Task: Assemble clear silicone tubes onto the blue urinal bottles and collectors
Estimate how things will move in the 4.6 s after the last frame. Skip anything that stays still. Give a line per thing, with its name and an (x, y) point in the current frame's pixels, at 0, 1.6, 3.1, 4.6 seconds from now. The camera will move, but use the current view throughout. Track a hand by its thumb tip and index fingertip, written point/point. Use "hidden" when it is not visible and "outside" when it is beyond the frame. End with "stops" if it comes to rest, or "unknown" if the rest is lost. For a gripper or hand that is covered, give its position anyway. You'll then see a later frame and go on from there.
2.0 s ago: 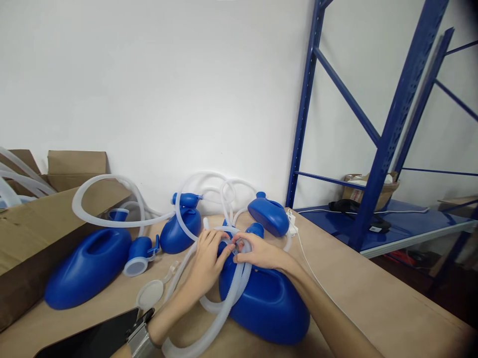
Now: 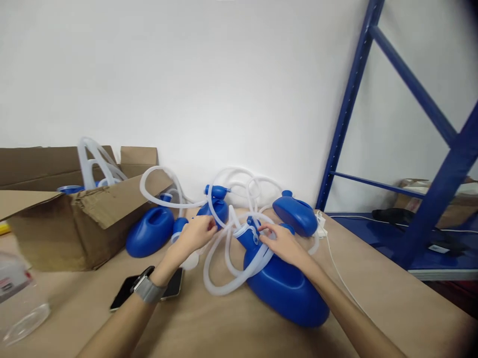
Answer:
blue collector cup with handle: hidden hidden (234, 198) (218, 197)
translucent round lid with strap: (190, 261) (218, 200) (214, 179) (195, 176)
clear silicone tube: (232, 286) (233, 281) (255, 266) (235, 265)
left hand: (218, 230)/(216, 234) (227, 193)/(224, 189) (217, 176)/(223, 171) (208, 173)/(207, 165)

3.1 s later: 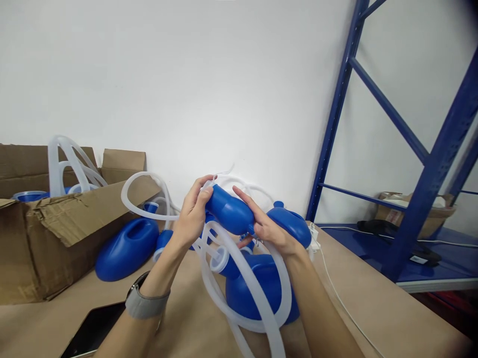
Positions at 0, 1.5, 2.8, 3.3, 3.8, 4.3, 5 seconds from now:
blue collector cup with handle: (230, 211) (213, 210) (225, 220) (214, 223) (211, 225) (212, 226) (207, 226)
translucent round lid with strap: (207, 189) (185, 184) (227, 184) (214, 197) (212, 197) (213, 201) (208, 197)
clear silicone tube: (254, 293) (232, 297) (218, 301) (214, 313) (209, 319) (210, 320) (203, 319)
left hand: (211, 185)/(217, 179) (202, 182)/(200, 173) (238, 209)/(224, 181) (221, 219)/(211, 199) (217, 220)/(211, 197) (219, 221)/(216, 202) (216, 220)/(211, 198)
right hand: (246, 226)/(232, 188) (270, 194)/(271, 179) (247, 200)/(256, 170) (250, 209)/(238, 200) (242, 204)/(231, 210) (244, 198)/(243, 206) (246, 203)/(244, 201)

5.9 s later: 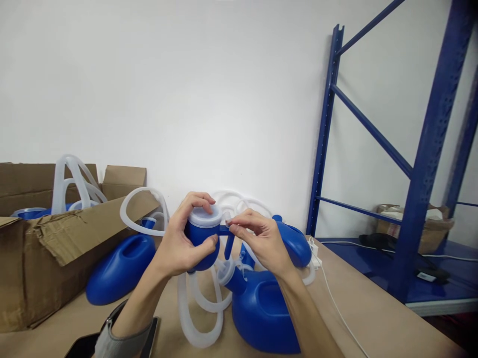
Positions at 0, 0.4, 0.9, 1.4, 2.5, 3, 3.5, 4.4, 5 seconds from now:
blue urinal bottle: (267, 313) (267, 313) (267, 313) (273, 317) (276, 226) (353, 236) (357, 265) (349, 276) (349, 276)
blue collector cup with handle: (202, 240) (198, 239) (192, 224) (201, 230) (247, 217) (384, 195) (383, 235) (353, 240) (353, 240)
translucent round lid with strap: (205, 216) (204, 219) (182, 198) (192, 208) (247, 191) (408, 188) (415, 240) (376, 245) (375, 245)
clear silicone tube: (199, 339) (190, 336) (209, 329) (214, 340) (206, 295) (328, 186) (330, 215) (317, 222) (317, 222)
blue collector cup with handle: (165, 260) (165, 260) (165, 260) hidden hidden hidden hidden hidden (171, 236)
clear silicone tube: (123, 211) (123, 211) (123, 211) (123, 211) (123, 211) (123, 211) (123, 211) (123, 211) (133, 206)
left hand: (212, 233)/(209, 216) (210, 234)/(205, 218) (204, 207)/(191, 185) (211, 208)/(201, 203) (202, 196)/(199, 188) (214, 206)/(212, 211) (234, 235)/(235, 229) unknown
right hand: (228, 227)/(224, 225) (225, 231)/(224, 230) (253, 256)/(244, 233) (274, 300)/(253, 256) (265, 223)/(262, 200) (376, 214)/(395, 207) (373, 247)/(386, 246) (329, 221)/(330, 220) (252, 221)/(249, 214)

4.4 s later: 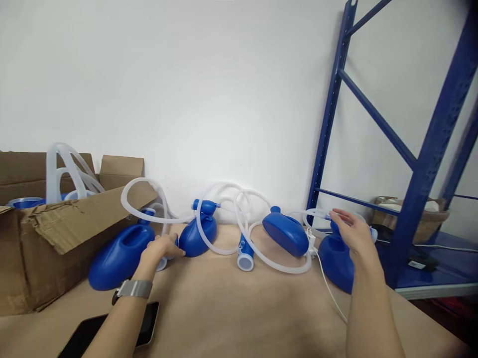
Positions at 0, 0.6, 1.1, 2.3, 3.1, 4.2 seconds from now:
blue collector cup with handle: hidden (170, 226) (204, 238) (215, 236) (233, 224) (236, 236)
translucent round lid with ring: hidden hidden (187, 242) (201, 232) (202, 243) (187, 257)
clear silicone tube: (125, 198) (129, 196) (129, 210) (118, 241) (139, 241) (173, 263)
right hand: (328, 212)/(329, 211) (251, 211)/(248, 205) (197, 259)/(208, 199) (206, 260)/(212, 209) (226, 241)/(234, 199) (240, 255)/(234, 207)

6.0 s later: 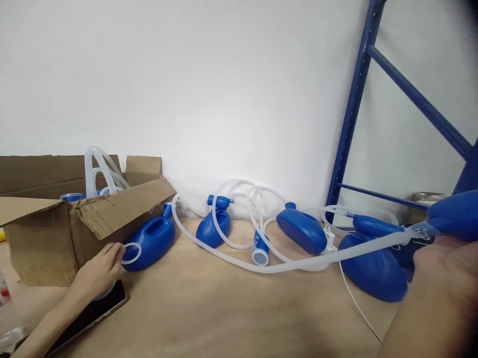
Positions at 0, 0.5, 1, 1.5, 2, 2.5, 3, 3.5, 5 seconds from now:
blue urinal bottle: hidden hidden (206, 285) (246, 308) (246, 308) (246, 308) (246, 308) (246, 308) (243, 312)
blue collector cup with handle: hidden hidden (302, 214) (263, 225) (260, 224) (238, 239) (240, 239) (255, 249) (243, 297)
translucent round lid with ring: (108, 281) (136, 266) (172, 302) (206, 264) (202, 249) (202, 233) (148, 248) (148, 257) (137, 256)
clear silicone tube: hidden hidden (302, 298) (258, 263) (256, 259) (177, 262) (173, 260) (170, 260) (235, 247)
left hand: (123, 246)/(127, 257) (160, 233)/(159, 239) (207, 255)/(199, 271) (238, 225)/(232, 238) (240, 225)/(234, 227) (223, 241)/(210, 246) (178, 231)/(169, 233) (167, 250)/(165, 251) (213, 268)/(209, 271)

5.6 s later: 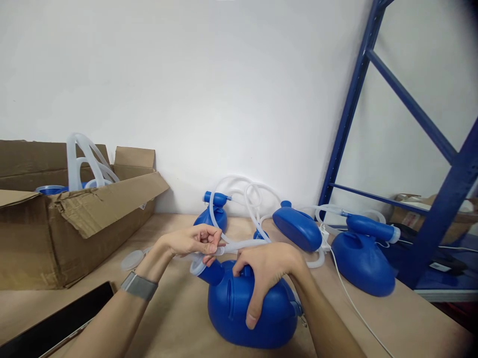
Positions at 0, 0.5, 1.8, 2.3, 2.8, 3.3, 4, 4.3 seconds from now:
blue urinal bottle: (250, 312) (251, 313) (262, 305) (263, 305) (264, 307) (269, 301) (269, 297) (269, 297)
blue collector cup with handle: (252, 299) (252, 300) (262, 287) (263, 288) (262, 290) (272, 286) (311, 260) (310, 247)
translucent round lid with ring: (134, 260) (134, 260) (134, 260) (134, 260) (134, 260) (134, 260) (134, 260) (145, 253)
clear silicone tube: (238, 246) (236, 245) (232, 239) (237, 237) (237, 237) (232, 241) (273, 268) (264, 263)
small white ring: hidden hidden (217, 250) (218, 248) (218, 247) (195, 238) (173, 255) (173, 255)
left hand: (221, 250)/(207, 248) (213, 246)/(205, 244) (212, 256)/(209, 249) (218, 266)/(211, 253) (220, 266)/(212, 252) (193, 252)/(188, 244) (171, 238)/(170, 235) (159, 250)/(156, 246)
right hand: (254, 330)/(239, 290) (256, 328)/(237, 287) (265, 310)/(245, 272) (266, 310)/(247, 276) (267, 314)/(244, 273) (277, 313)/(251, 269) (308, 271)/(296, 242) (307, 254)/(296, 226)

